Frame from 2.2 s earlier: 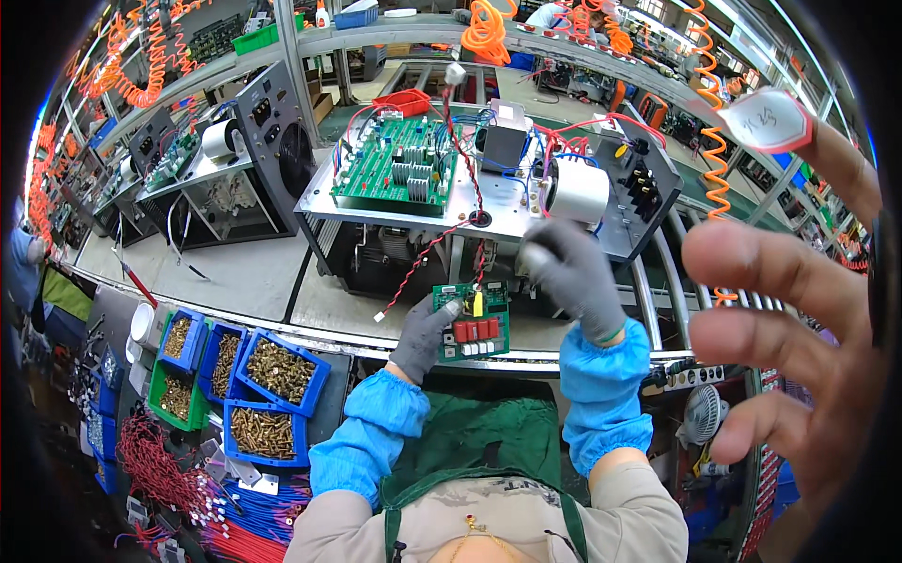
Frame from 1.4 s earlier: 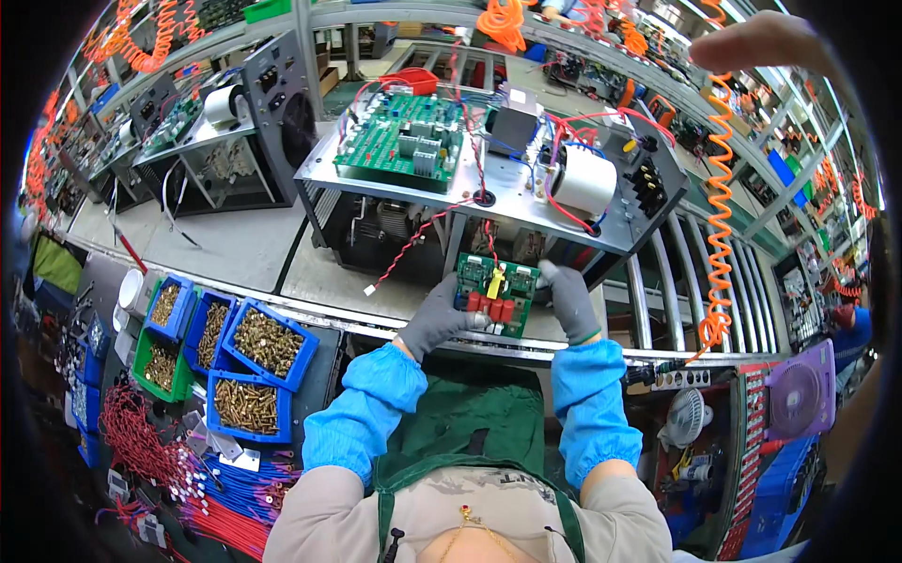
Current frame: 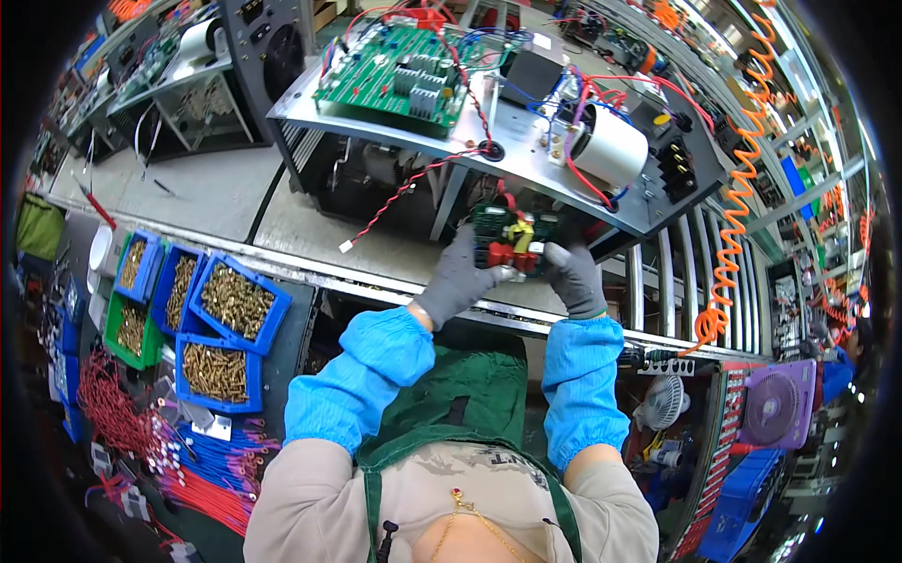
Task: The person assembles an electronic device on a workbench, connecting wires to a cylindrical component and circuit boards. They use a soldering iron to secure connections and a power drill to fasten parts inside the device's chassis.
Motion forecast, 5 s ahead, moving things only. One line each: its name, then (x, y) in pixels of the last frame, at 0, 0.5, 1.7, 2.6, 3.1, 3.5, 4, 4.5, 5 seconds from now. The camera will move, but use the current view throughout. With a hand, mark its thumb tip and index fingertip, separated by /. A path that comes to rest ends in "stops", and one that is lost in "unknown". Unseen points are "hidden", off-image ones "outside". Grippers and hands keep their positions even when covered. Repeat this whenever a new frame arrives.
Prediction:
small green circuit board with red capacitors: (510, 239) (504, 254) (513, 226) (513, 219) (513, 218) (509, 212) (509, 212) (503, 208) (502, 204)
left hand: (512, 275)/(490, 228) (468, 215)/(477, 221) (474, 230)/(474, 229) (465, 237)/(471, 242) (504, 249)/(506, 232) (507, 258)/(511, 239) (521, 262)/(524, 254) (495, 223)/(501, 217) (511, 244)/(500, 223)
right hand: (546, 240)/(541, 217) (535, 242)/(536, 213) (552, 215)/(559, 205) (551, 208)/(562, 198) (547, 241)/(567, 229) (536, 231)/(544, 222) (519, 248)/(523, 244) (565, 333)/(576, 315) (631, 382)/(644, 366)

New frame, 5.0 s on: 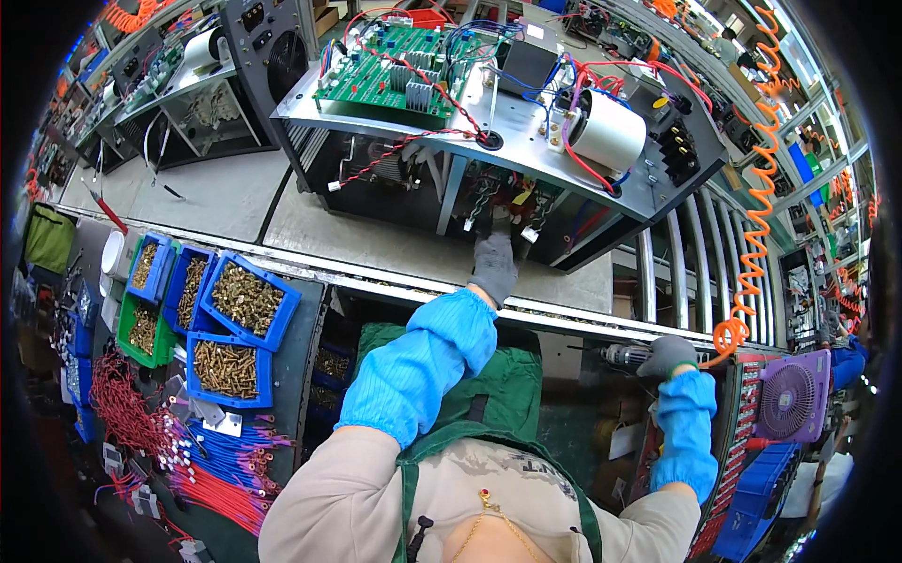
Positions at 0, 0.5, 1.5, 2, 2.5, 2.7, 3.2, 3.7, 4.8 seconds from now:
pneumatic screwdriver with orange coiled hose: (641, 359) (563, 373) (472, 389) (511, 394) (504, 367) (496, 364) (484, 363) (488, 356) (458, 314)
left hand: (519, 238)/(508, 217) (522, 369)/(531, 347) (160, 316)/(157, 314) (110, 338)/(109, 328) (342, 223)/(356, 220) (420, 229)/(431, 237) (440, 232)/(450, 248) (453, 231)/(451, 258) (483, 242)/(501, 249)
right hand: (644, 376)/(657, 359) (573, 415)/(579, 368) (492, 409)/(484, 358) (541, 393)/(503, 380) (529, 379)/(507, 335) (511, 386)/(508, 329) (497, 382)/(497, 329) (512, 372)/(502, 325) (479, 316)/(466, 286)

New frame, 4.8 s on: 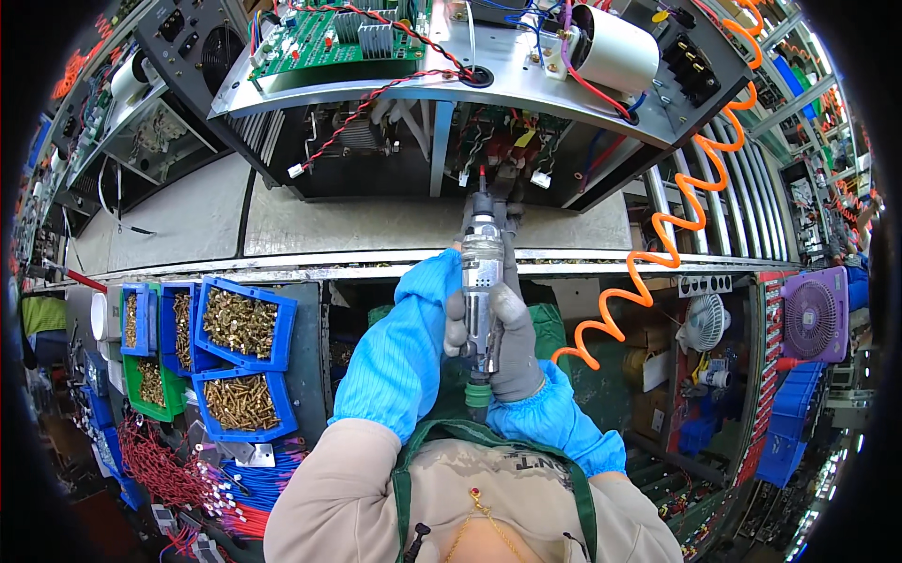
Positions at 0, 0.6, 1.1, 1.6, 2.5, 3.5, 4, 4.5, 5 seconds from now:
pneumatic screwdriver with orange coiled hose: (481, 293) (477, 290) (513, 336) (505, 339) (508, 338) (494, 296) (485, 293) (503, 344) (515, 346)
handful of small brass screws: hidden hidden (442, 226) (434, 221) hidden hidden hidden (456, 206) (455, 203)
left hand: (483, 195)/(505, 199) (487, 203)/(507, 203) (455, 204)/(459, 210) (429, 194)/(438, 204) (445, 188)/(465, 194) (446, 210)/(454, 219) (435, 208)/(443, 211) (447, 200)/(458, 207) (455, 192)/(467, 212)
right hand: (503, 286)/(478, 251) (492, 284)/(498, 238) (528, 346)/(522, 289) (519, 348)/(512, 291) (526, 349)/(508, 294) (510, 288)/(495, 254) (492, 279)/(494, 241) (507, 359)/(509, 299) (521, 360)/(519, 299)

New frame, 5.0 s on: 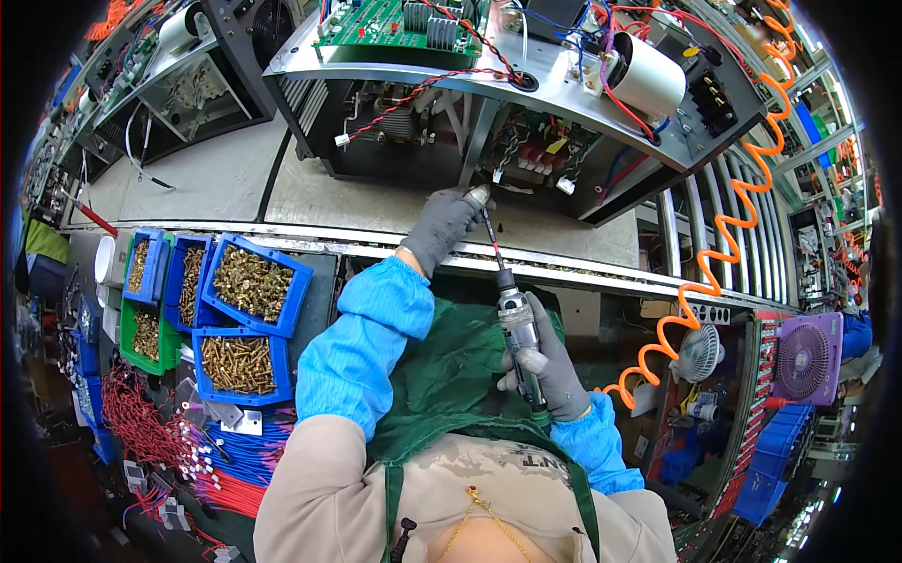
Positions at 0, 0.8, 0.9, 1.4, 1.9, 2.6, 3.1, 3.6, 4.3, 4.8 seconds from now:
pneumatic screwdriver with orange coiled hose: (521, 342) (528, 338) (530, 336) (529, 321) (530, 287) (487, 293) (533, 342) (557, 341) (568, 338) (570, 330)
handful of small brass screws: (481, 200) hidden hidden hidden hidden hidden (505, 218) (526, 211) hidden hidden
left hand: (482, 189)/(490, 210) (484, 194)/(487, 201) (491, 194)/(490, 195) (500, 193)/(498, 185) (501, 184)/(494, 177) (470, 208)/(478, 220) (499, 205)/(502, 215) (527, 203)/(523, 219) (522, 193)/(516, 202) (528, 195)/(522, 186)
right hand: (528, 354)/(530, 299) (546, 348)/(533, 299) (545, 344)/(537, 295) (537, 328)/(540, 281) (526, 286)/(540, 243) (493, 276)/(506, 241) (540, 349)/(540, 300) (561, 348)/(562, 302) (574, 347)/(569, 300) (576, 335)/(573, 291)

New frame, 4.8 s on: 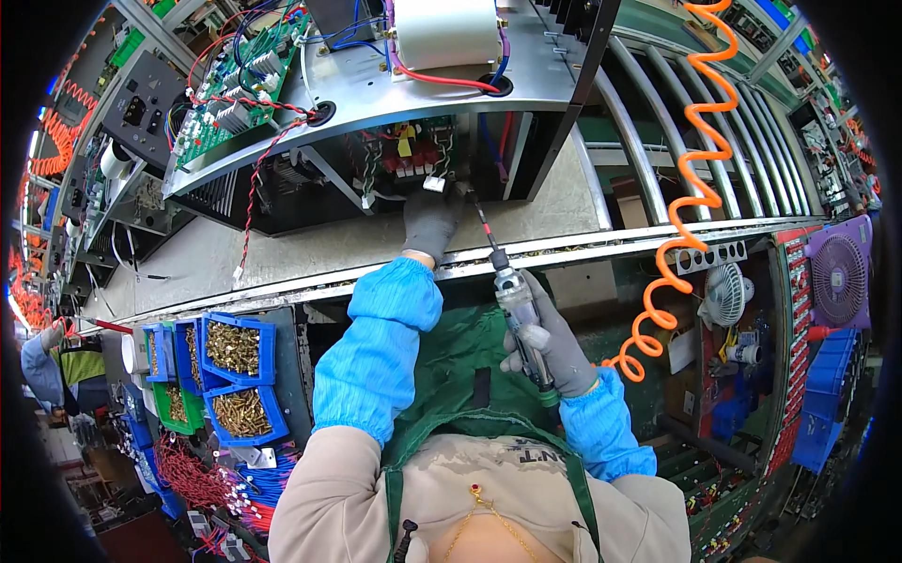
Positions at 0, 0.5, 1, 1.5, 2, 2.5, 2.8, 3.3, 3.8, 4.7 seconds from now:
pneumatic screwdriver with orange coiled hose: (523, 324) (506, 308) (499, 299) (471, 302) (466, 299) (465, 302) (494, 331) (526, 332) (524, 334) (573, 336)
left hand: (460, 188)/(453, 181) (460, 186)/(453, 184) (449, 192)/(449, 182) (452, 198)/(450, 193) (450, 190)/(449, 190) (453, 199)/(449, 194) (458, 203)/(461, 206) (466, 188)/(473, 200) (466, 187)/(465, 211) (521, 165)/(504, 175)
right hand: (523, 331)/(524, 279) (504, 315)/(509, 263) (504, 300)/(499, 255) (474, 302)/(481, 256) (468, 298)/(474, 253) (463, 294)/(472, 252) (501, 339)/(502, 283) (529, 348)/(535, 284) (521, 349)/(528, 285) (591, 360)/(576, 288)

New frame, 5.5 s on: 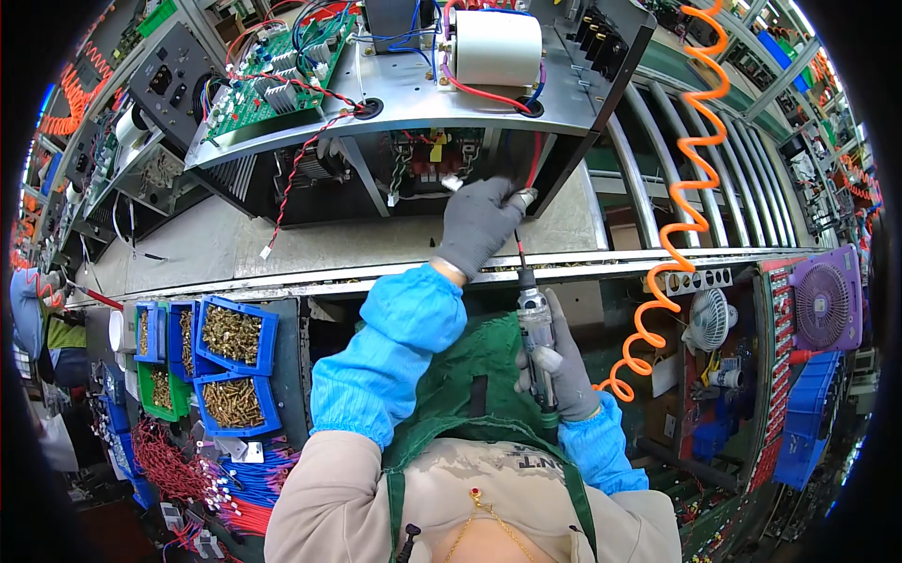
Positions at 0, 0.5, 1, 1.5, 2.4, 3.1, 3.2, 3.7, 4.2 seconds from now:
pneumatic screwdriver with orange coiled hose: (537, 342) (511, 297) (501, 299) (481, 302) (500, 319) (521, 345) (523, 344) (525, 344) (541, 339)
left hand: (526, 195)/(510, 192) (511, 187)/(487, 199) (496, 196)/(501, 207) (476, 177)/(486, 174) (476, 212)/(481, 217) (472, 210)/(478, 215) (473, 205)/(480, 213) (487, 197)/(491, 215) (494, 180)/(497, 181)
right hand: (538, 356)/(547, 297) (508, 306)/(518, 249) (533, 288)/(489, 278) (492, 291)/(488, 253) (509, 318)/(504, 270) (521, 355)/(527, 299) (523, 352)/(529, 299) (524, 354)/(531, 297) (547, 337)/(545, 290)

